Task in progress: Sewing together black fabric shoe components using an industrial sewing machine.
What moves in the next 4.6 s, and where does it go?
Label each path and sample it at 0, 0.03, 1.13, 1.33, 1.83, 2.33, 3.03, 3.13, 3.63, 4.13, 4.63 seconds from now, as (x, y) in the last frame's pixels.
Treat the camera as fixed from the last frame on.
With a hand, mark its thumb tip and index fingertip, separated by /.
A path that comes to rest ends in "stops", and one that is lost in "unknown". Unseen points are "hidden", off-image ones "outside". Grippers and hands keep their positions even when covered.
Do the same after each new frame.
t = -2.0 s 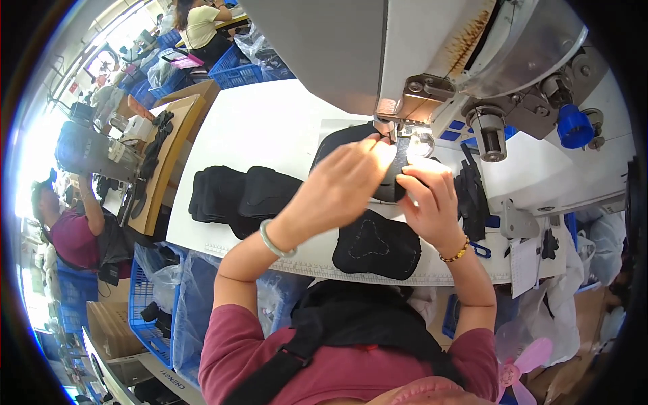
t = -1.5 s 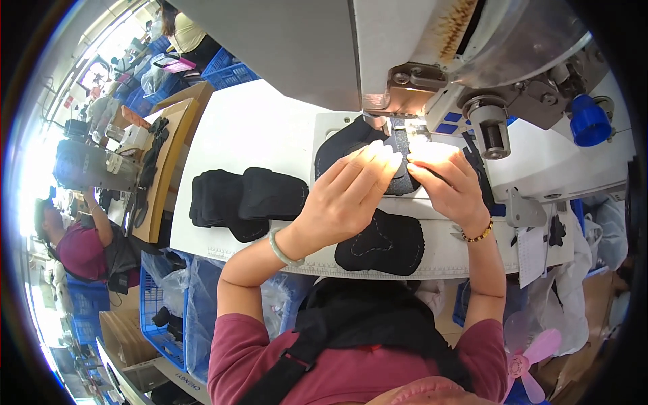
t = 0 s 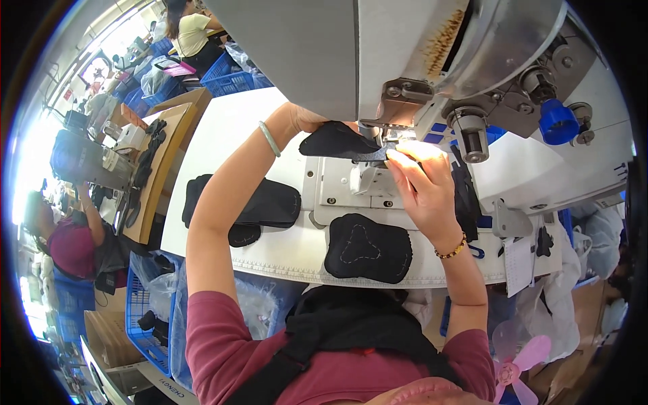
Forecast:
black mesh shoe tongue with patch: (346, 143) (346, 143) (353, 168) (358, 171) (363, 178) (378, 180) (384, 176) (384, 174) (372, 168) (372, 162) (374, 159)
left hand: (345, 117)/(370, 85) (349, 118)/(369, 88) (354, 140)/(370, 133) (354, 145)/(362, 148) (355, 156)/(359, 142) (373, 171)/(376, 162) (383, 168)/(384, 161) (382, 164)/(380, 153) (364, 142)/(368, 139) (360, 139)/(366, 133) (361, 141)/(370, 139)
right hand: (392, 171)/(391, 157) (392, 170)/(391, 157) (381, 186)/(369, 172) (382, 190)/(375, 174) (398, 190)/(389, 176) (413, 193)/(407, 182) (417, 188)/(418, 170) (419, 186)/(418, 169) (409, 187)/(403, 177) (408, 184)/(402, 173) (413, 180)/(408, 167)

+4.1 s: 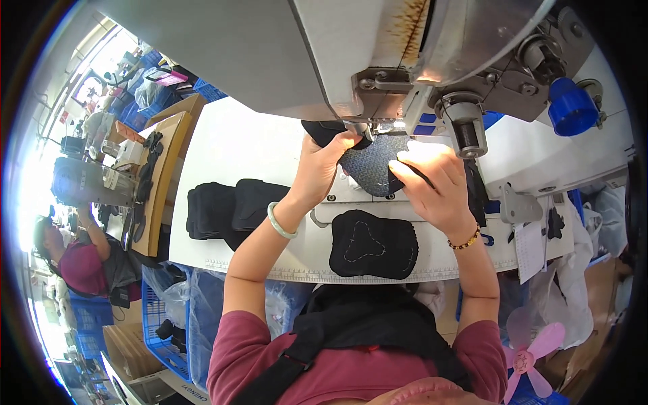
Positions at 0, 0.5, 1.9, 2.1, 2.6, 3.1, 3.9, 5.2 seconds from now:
black mesh shoe tongue with patch: (367, 157) (367, 155) (361, 156) (357, 157) (300, 160) (263, 204) stops
black mesh shoe tongue: (374, 244) (374, 244) (374, 244) (374, 244) (374, 244) (374, 244) (374, 244) (376, 214)
black three-lobed patch: hidden hidden (419, 171) (419, 171) (422, 167) (366, 240) (366, 238) (373, 204)
left hand: (352, 134)/(357, 127) (353, 136)/(362, 133) (357, 154)/(364, 151) (354, 150)/(364, 151) (280, 158)/(272, 139) (343, 243)/(343, 229) (349, 240)/(341, 228) (368, 217)/(367, 201)
right hand: (407, 177)/(398, 166) (412, 172)/(404, 160) (430, 149)/(424, 139) (445, 137)/(447, 126) (426, 174)/(429, 167) (387, 259)/(385, 248) (385, 256)/(384, 246) (387, 231)/(378, 218)

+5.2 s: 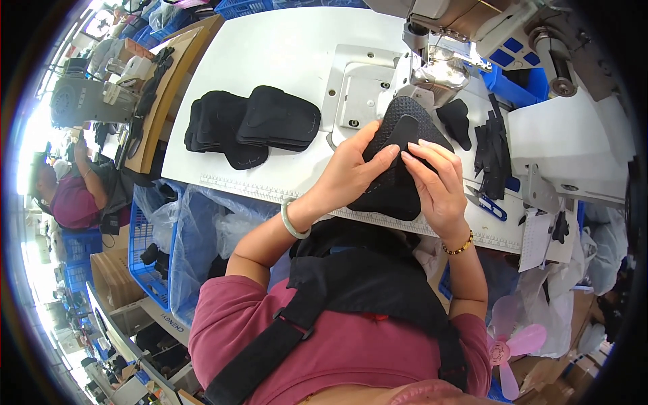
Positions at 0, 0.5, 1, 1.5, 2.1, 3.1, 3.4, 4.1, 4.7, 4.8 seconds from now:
black mesh shoe tongue: (407, 147) (414, 116) (418, 95) (410, 73) (408, 71) (407, 78) (407, 81) (423, 82) stops
black three-lobed patch: (403, 137) (390, 110) (388, 86) (391, 54) (389, 57) (383, 65) (390, 76) (413, 86) (428, 89) (428, 88)
left hand: (395, 149)/(395, 133) (377, 118)/(379, 101) (375, 93)/(379, 77) (380, 57)/(390, 50) (381, 48)/(388, 47) (397, 62)/(403, 61) (402, 71)/(405, 69) (386, 111)/(410, 71) (403, 109)/(425, 93) (402, 111)/(424, 94)
right hand: (410, 171)/(406, 153) (430, 167)/(422, 141) (437, 141)/(421, 110) (431, 107)/(426, 75) (426, 109)/(422, 73) (457, 106)/(461, 90) (467, 100)/(471, 100) (430, 101)/(421, 106) (459, 120)/(454, 105) (458, 122)/(451, 108)

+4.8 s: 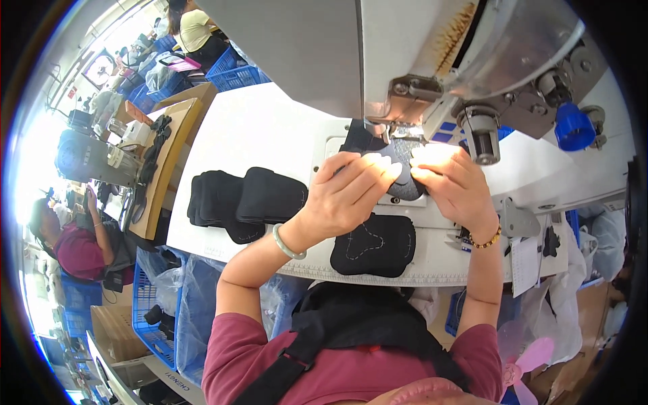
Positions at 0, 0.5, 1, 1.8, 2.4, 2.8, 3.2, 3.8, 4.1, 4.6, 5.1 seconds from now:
black mesh shoe tongue: (390, 159) (387, 159) (378, 150) (383, 148) (385, 145) (357, 159) (377, 167) (371, 163) (367, 158) (366, 149) (373, 147)
black three-lobed patch: (393, 162) (386, 169) (373, 144) (375, 144) (358, 151) (347, 156) (380, 178) hidden hidden hidden hidden
left hand: (373, 185)/(390, 168) (367, 163)/(383, 155) (358, 144)/(371, 139) (355, 146)/(369, 139) (365, 166)/(368, 153) (337, 161)/(368, 140) (358, 184)/(380, 157) (367, 189)/(384, 157) (367, 191)/(388, 169) (365, 175)/(382, 153) (346, 144)/(359, 130)
right hand: (425, 183)/(416, 173) (418, 179)/(408, 165) (406, 173)/(398, 159) (391, 177)/(392, 164) (404, 163)/(405, 150) (400, 162)/(403, 146) (395, 192)/(397, 182) (412, 190)/(412, 179) (414, 192)/(409, 185) (414, 181)/(405, 170) (394, 166)/(399, 154)

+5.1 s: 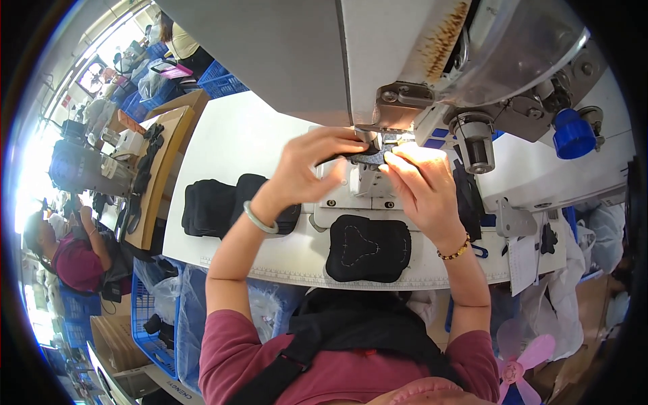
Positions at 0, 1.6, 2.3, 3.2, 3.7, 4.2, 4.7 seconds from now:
black mesh shoe tongue: (364, 154) (355, 174) (373, 185) (376, 178) (370, 170) (370, 166) (371, 162)
black three-lobed patch: hidden (343, 151) (352, 175) (356, 151) (358, 147) (346, 141) (345, 144)
left hand: (337, 151)/(350, 137) (351, 159)/(358, 158) (368, 177)/(369, 166) (369, 157)/(368, 146) (360, 139)/(364, 134) (355, 144)/(358, 138) (357, 143)/(364, 141)
right hand: (386, 172)/(390, 160) (389, 191)/(377, 178) (414, 197)/(405, 183) (422, 188)/(411, 176) (410, 182)/(403, 169) (405, 187)/(400, 177) (411, 183)/(403, 171)

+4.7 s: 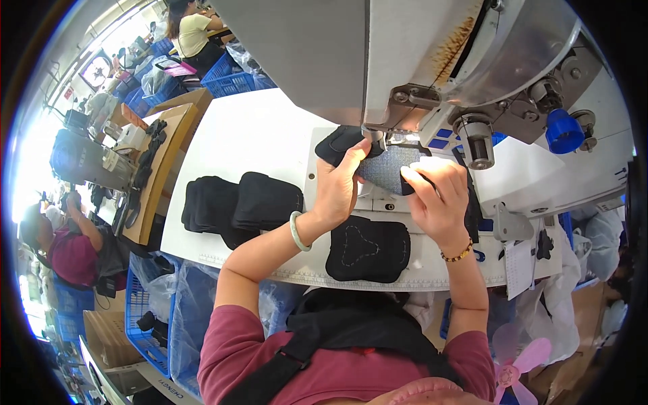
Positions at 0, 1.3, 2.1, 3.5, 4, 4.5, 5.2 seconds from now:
black mesh shoe tongue: (375, 162) (367, 163) (272, 191) (269, 200) stops
black three-lobed patch: (350, 144) (350, 154) (261, 186) (259, 196) stops
black mesh shoe tongue: (368, 249) (368, 249) (368, 249) (367, 237) (370, 225) (380, 195) (375, 155)
black three-lobed patch: hidden (423, 183) (418, 183) (363, 234) (354, 223) (361, 192) (357, 143)
left hand: (362, 144)/(369, 141) (365, 159)/(370, 157) (262, 180)/(247, 153) (364, 238)/(361, 230) (354, 222)/(354, 210) (354, 189)/(357, 179) (355, 135)/(358, 129)
right hand: (413, 184)/(406, 171) (443, 161)/(444, 145) (428, 197)/(433, 193) (375, 253)/(375, 242) (380, 261)/(382, 240) (408, 222)/(389, 204) (400, 178)/(387, 156)

